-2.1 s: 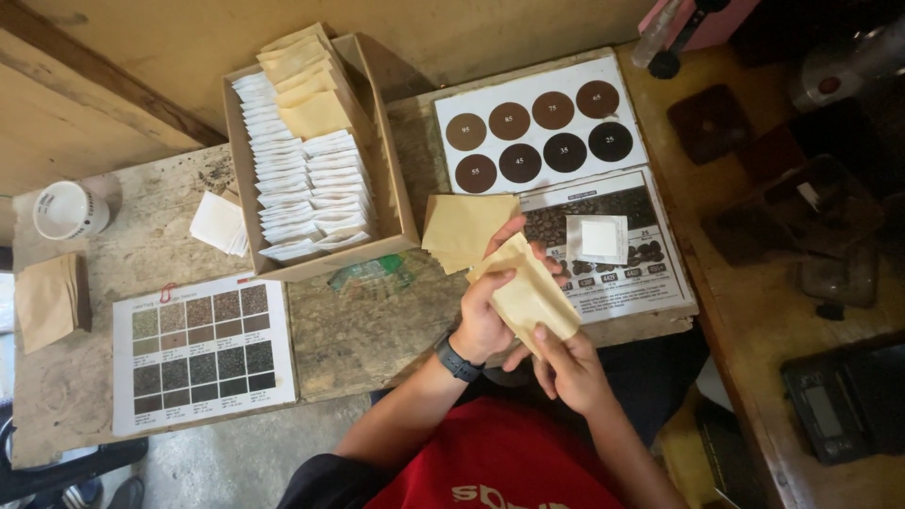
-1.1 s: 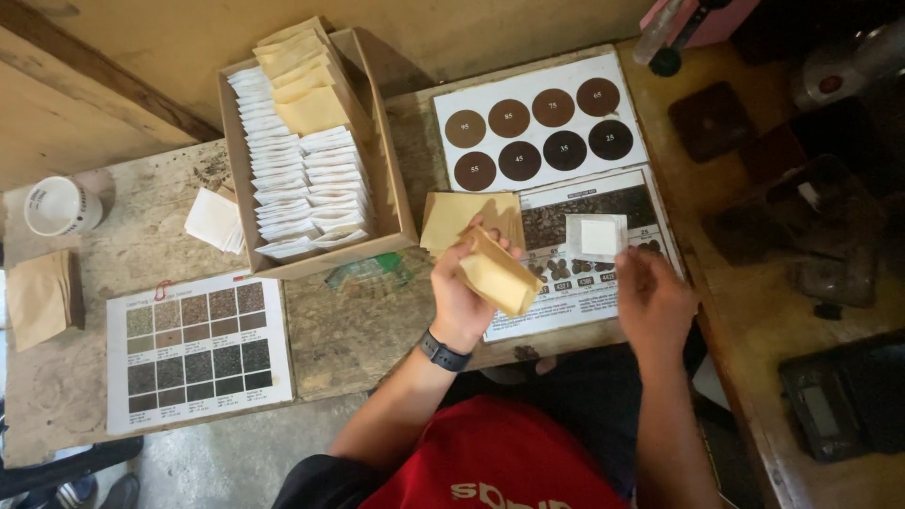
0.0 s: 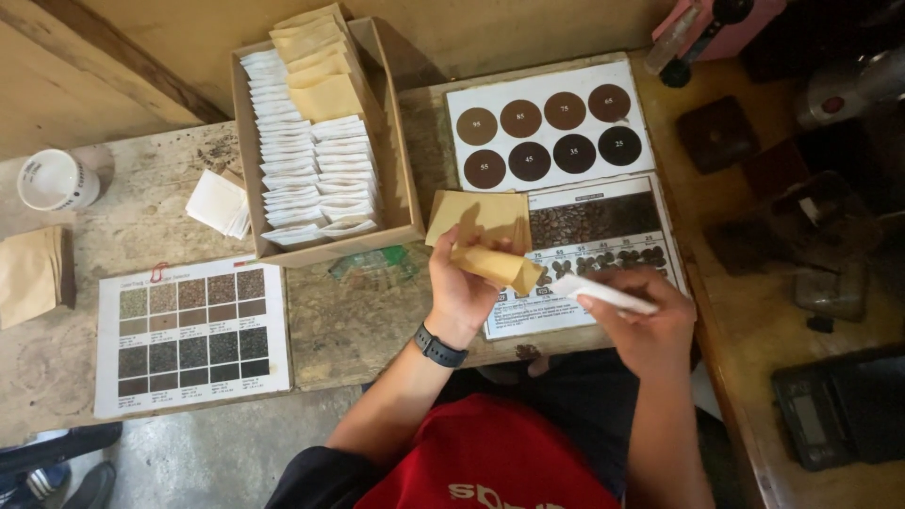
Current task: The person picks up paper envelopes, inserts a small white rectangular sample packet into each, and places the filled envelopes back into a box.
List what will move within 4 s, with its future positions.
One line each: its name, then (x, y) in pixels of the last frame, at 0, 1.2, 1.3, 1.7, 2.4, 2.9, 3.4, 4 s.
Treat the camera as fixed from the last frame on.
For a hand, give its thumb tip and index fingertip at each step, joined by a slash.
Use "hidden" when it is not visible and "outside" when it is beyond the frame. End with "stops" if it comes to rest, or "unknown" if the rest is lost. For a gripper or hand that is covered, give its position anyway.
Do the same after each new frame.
brown paper envelope: (496, 267) (509, 259) (520, 252) (531, 249) (532, 243) (528, 240) (527, 240) (519, 251)
white sample packet: (604, 294) (581, 282) (603, 275) (597, 289) (588, 294) (582, 290) stops
left hand: (456, 225)/(476, 236) (476, 230)/(498, 238) (506, 236)/(470, 233) (574, 291)/(547, 285) (555, 281)/(548, 292) (557, 278)/(548, 293) (558, 277)/(551, 290) (560, 279)/(557, 288)
right hand: (579, 301)/(605, 293) (563, 283)/(580, 279) (573, 277)/(601, 272) (579, 287)/(603, 288) (575, 285)/(560, 270) (576, 281)/(563, 268) (577, 273)/(565, 273) (573, 275)/(571, 270)

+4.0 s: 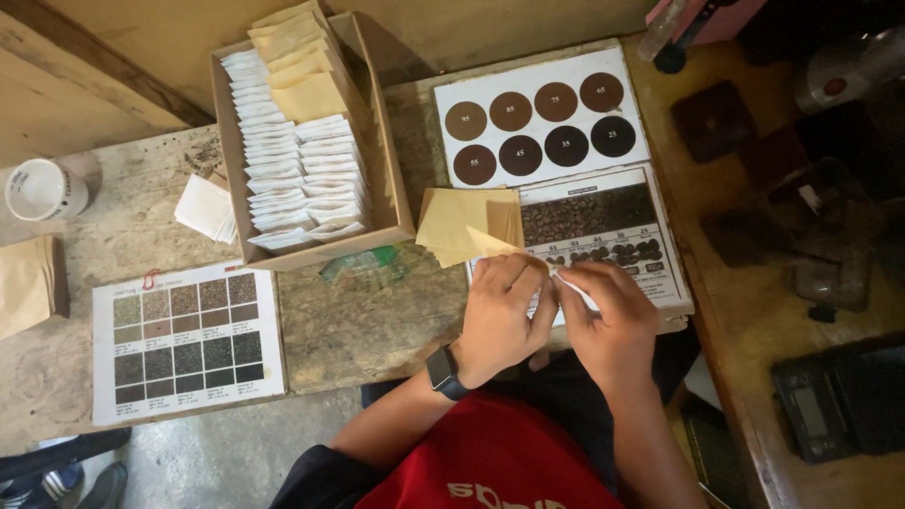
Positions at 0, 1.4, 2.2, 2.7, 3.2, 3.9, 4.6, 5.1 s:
brown paper envelope: (506, 252) (506, 274) (512, 287) (509, 292) (524, 281) (527, 262) (548, 277) (535, 251)
white sample packet: (571, 287) (561, 278) (545, 291) (553, 292) (557, 268) (568, 266) (578, 277) (583, 262)
left hand: (548, 280)/(545, 289) (503, 257)/(513, 255) (502, 263)/(520, 267) (505, 265)/(518, 268) (518, 242)/(528, 241) (539, 242)/(528, 242) (555, 269)/(545, 285) (554, 269)/(549, 283)
right hand: (562, 275)/(559, 271) (544, 267)/(551, 264) (541, 279)/(532, 272) (524, 286)/(529, 275) (532, 261)/(532, 255) (548, 252)/(548, 246) (571, 257)/(564, 255) (575, 256)/(585, 242)

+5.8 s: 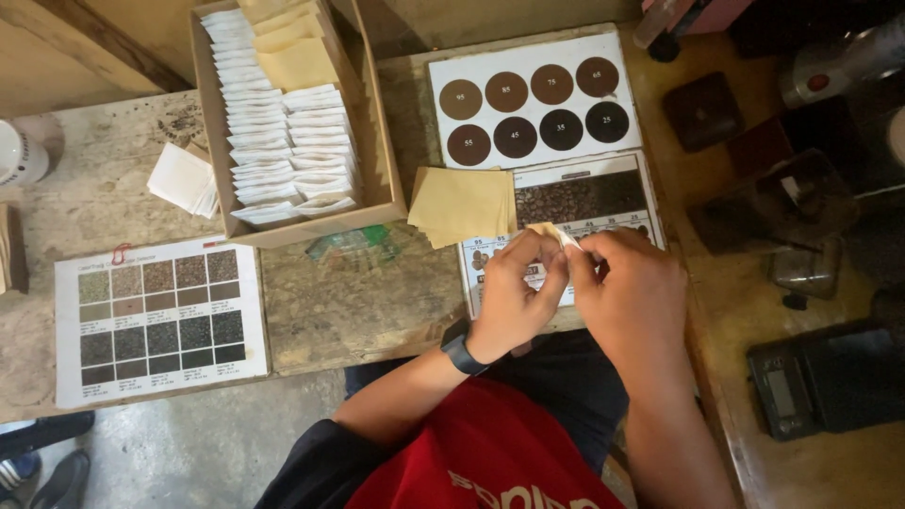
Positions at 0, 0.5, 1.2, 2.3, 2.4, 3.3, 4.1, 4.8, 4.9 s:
brown paper envelope: (546, 238) (540, 240) (514, 234) (377, 243) (370, 235) (322, 42) (311, 67) (298, 74) (298, 74)
left hand: (561, 255)/(561, 267) (554, 258)/(557, 270) (525, 245)/(526, 262) (360, 253)/(370, 249) (341, 243)/(358, 242) (308, 115)/(308, 102) (303, 106)/(311, 101) (306, 101)/(305, 104) (311, 100)/(310, 103)
right hand: (571, 248)/(584, 255) (569, 255)/(569, 261) (539, 283)/(540, 260) (411, 260)/(406, 221) (398, 256)/(398, 181) (332, 36)/(350, 33) (338, 87)/(332, 80) (327, 80)/(318, 36) (342, 85)/(337, 49)

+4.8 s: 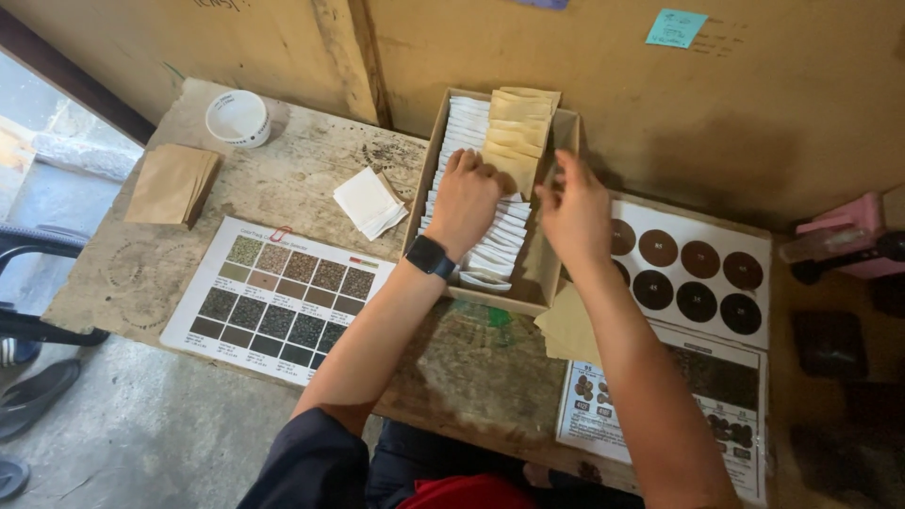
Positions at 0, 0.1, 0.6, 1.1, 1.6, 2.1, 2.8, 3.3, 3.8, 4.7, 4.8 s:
white sample packet: hidden hidden hidden hidden (521, 199) (624, 302) (687, 414) (680, 407) (680, 406) (690, 412) (698, 410)
left hand: (501, 188)/(497, 189) (507, 190)/(502, 190) (506, 192)/(497, 188) (507, 191)/(501, 190) (528, 178)/(516, 177) (619, 294)/(622, 297) (610, 376)/(626, 337) (596, 367)/(606, 347) (616, 348)/(610, 340) (615, 347)/(613, 345) (629, 354)/(625, 350)
right hand: (545, 190)/(559, 158) (561, 202)/(576, 177) (605, 316)/(614, 303) (622, 362)/(628, 349) (636, 382)/(641, 369) (637, 384)/(675, 356) (702, 424)/(710, 430) (695, 414)/(718, 410) (693, 414)/(722, 408) (695, 425)/(722, 420) (681, 423)/(701, 415)

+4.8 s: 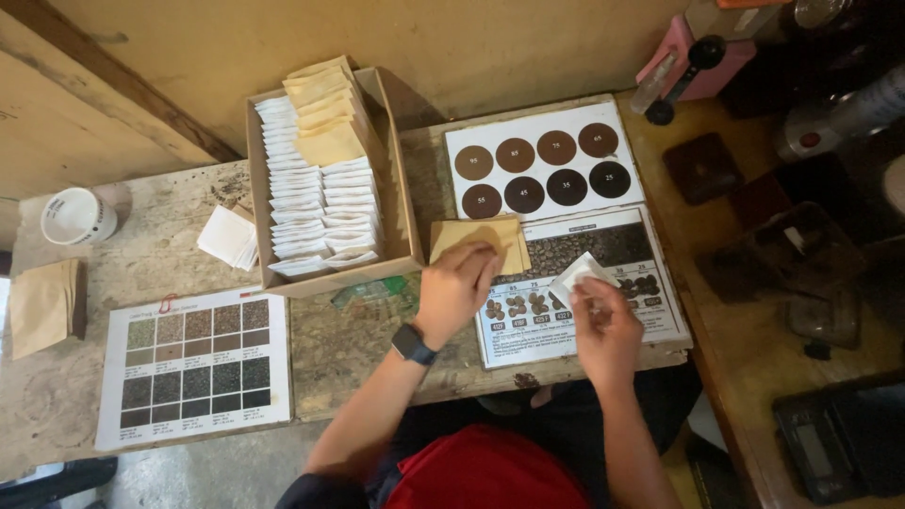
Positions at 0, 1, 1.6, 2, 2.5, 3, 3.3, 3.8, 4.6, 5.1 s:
brown paper envelope: (481, 243) (514, 337) (523, 341) (513, 310) (515, 300) (563, 320) (562, 330) (560, 341) (556, 350) (524, 324)
left hand: (497, 260)/(497, 258) (538, 300)/(533, 302) (537, 312)/(529, 295) (547, 326)/(539, 306) (545, 339)/(542, 336) (552, 356)/(561, 291) (543, 332)/(551, 287) (538, 334)/(550, 300) (557, 341)/(554, 318) (519, 322)/(522, 302)
right hand: (568, 298)/(581, 284) (538, 309)/(537, 301) (541, 326)/(554, 310) (551, 332)/(559, 317) (545, 354)/(538, 326) (567, 338)/(559, 322) (558, 356)/(549, 336) (551, 354)/(545, 328) (547, 361)/(536, 337) (603, 300)/(620, 283)

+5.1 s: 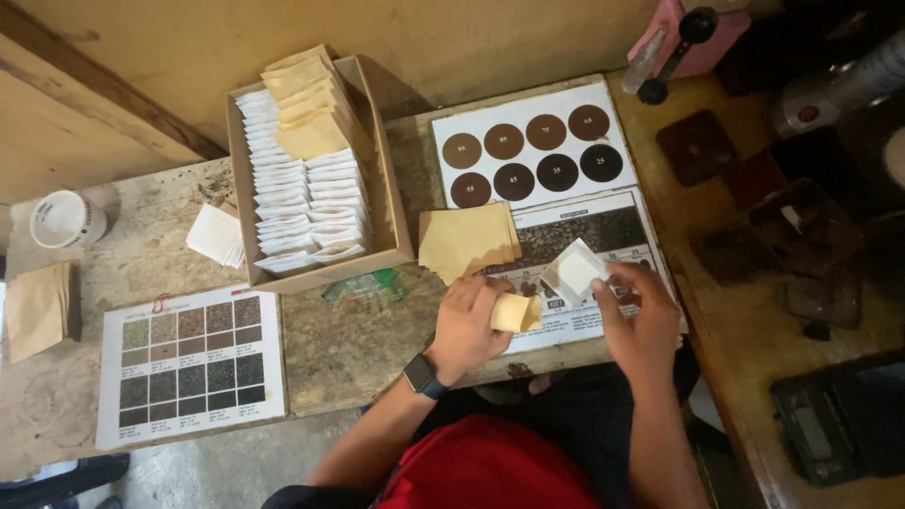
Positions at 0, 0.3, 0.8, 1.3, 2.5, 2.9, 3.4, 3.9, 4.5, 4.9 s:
white sample packet: (575, 271) (574, 268) (576, 271) (587, 273) (563, 279) (563, 275) (576, 267) (563, 275) (564, 278) (560, 282)
brown paper envelope: (513, 312) (511, 308) (508, 298) (516, 291) (528, 288) (529, 288) (525, 282) stops
left hand: (508, 311)/(510, 290) (512, 307)/(510, 281) (508, 302)/(504, 275) (521, 302)/(506, 268) (533, 306)/(515, 270) (535, 307)/(516, 268) (537, 302)/(512, 262) (535, 284)/(526, 257) (536, 287)/(531, 259) (536, 286)/(533, 261)
right hand: (593, 286)/(610, 269) (557, 283)/(602, 243) (567, 275)/(589, 258) (570, 275)/(599, 268) (550, 286)/(545, 265) (551, 280)/(545, 262) (556, 269)/(563, 234) (555, 290)/(552, 251) (565, 284)/(563, 271) (561, 287)/(563, 280)

